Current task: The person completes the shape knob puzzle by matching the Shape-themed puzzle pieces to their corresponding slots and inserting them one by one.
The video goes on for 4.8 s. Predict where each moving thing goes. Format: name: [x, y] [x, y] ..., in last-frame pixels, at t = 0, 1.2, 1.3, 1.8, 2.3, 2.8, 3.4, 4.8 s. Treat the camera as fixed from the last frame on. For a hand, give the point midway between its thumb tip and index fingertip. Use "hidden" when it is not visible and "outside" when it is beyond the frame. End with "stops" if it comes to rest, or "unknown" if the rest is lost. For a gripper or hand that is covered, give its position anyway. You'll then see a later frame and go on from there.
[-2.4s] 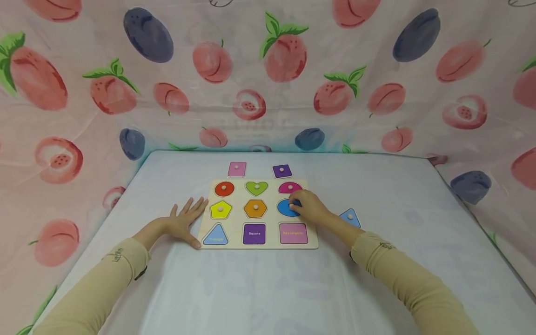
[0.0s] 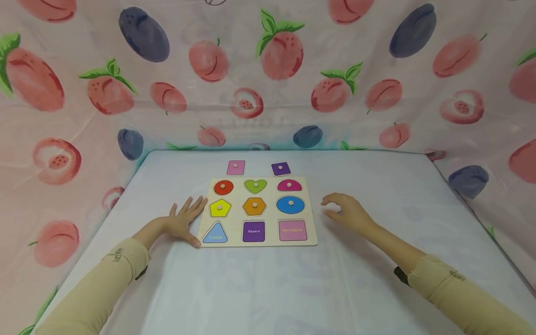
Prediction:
light blue triangle puzzle piece: hidden [348, 214] [348, 214] [347, 215] [348, 214] [343, 214] [336, 213] [308, 209]
right hand: [325, 209] [350, 211] [350, 211] [350, 212] [349, 213] [345, 212] [337, 211] [310, 208]

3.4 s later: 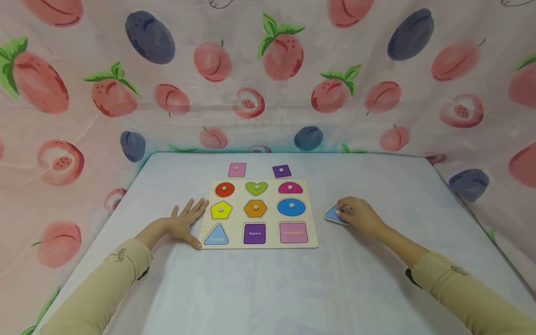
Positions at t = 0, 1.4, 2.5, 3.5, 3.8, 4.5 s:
light blue triangle puzzle piece: [337, 215] [309, 211] [272, 216] [237, 223] [228, 227] [218, 236]
right hand: [338, 213] [311, 210] [272, 216] [239, 224] [231, 226] [220, 233]

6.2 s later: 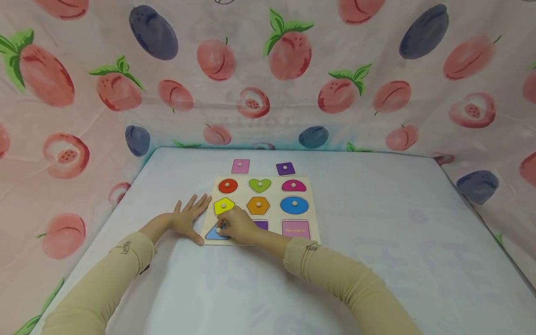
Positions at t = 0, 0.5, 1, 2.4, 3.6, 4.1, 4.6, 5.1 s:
right hand: [219, 231] [224, 226] [238, 218] [280, 172] stops

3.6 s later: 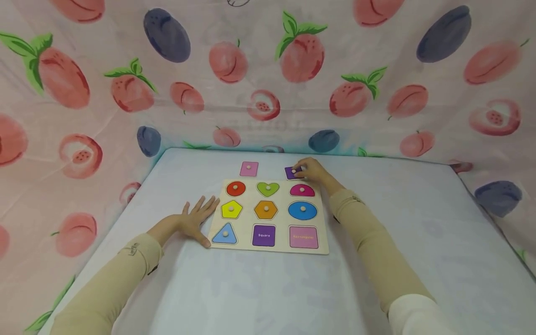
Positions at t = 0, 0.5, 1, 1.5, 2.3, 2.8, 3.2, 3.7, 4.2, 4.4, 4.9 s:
purple square puzzle piece: [295, 173] [294, 173] [294, 172] [292, 175] [282, 190] [273, 213] [268, 228] [266, 234] stops
right hand: [294, 172] [294, 172] [293, 170] [292, 173] [282, 189] [273, 211] [268, 225] [265, 232] stops

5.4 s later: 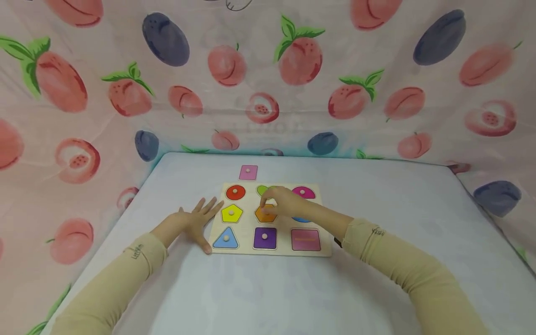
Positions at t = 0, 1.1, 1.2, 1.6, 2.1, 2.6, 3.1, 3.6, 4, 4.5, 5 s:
pink rectangle puzzle piece: [249, 172] [249, 172] [249, 172] [249, 172] [248, 173] [246, 173] [246, 172] [254, 170] [263, 170] [275, 183] [295, 210]
right hand: [262, 211] [248, 174] [249, 170] [250, 166] [248, 172] [248, 171] [251, 169] [260, 166] [268, 167] [280, 180] [298, 206]

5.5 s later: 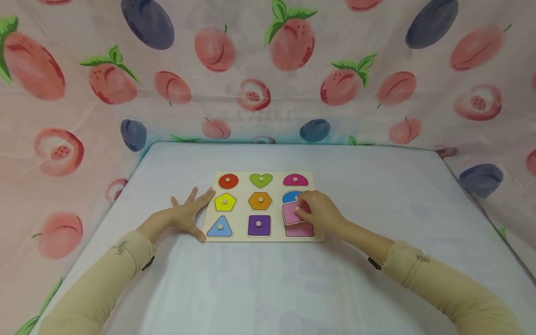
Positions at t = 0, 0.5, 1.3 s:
pink rectangle puzzle piece: [295, 213] [299, 223] [299, 227]
right hand: [297, 212] [301, 221] [301, 227]

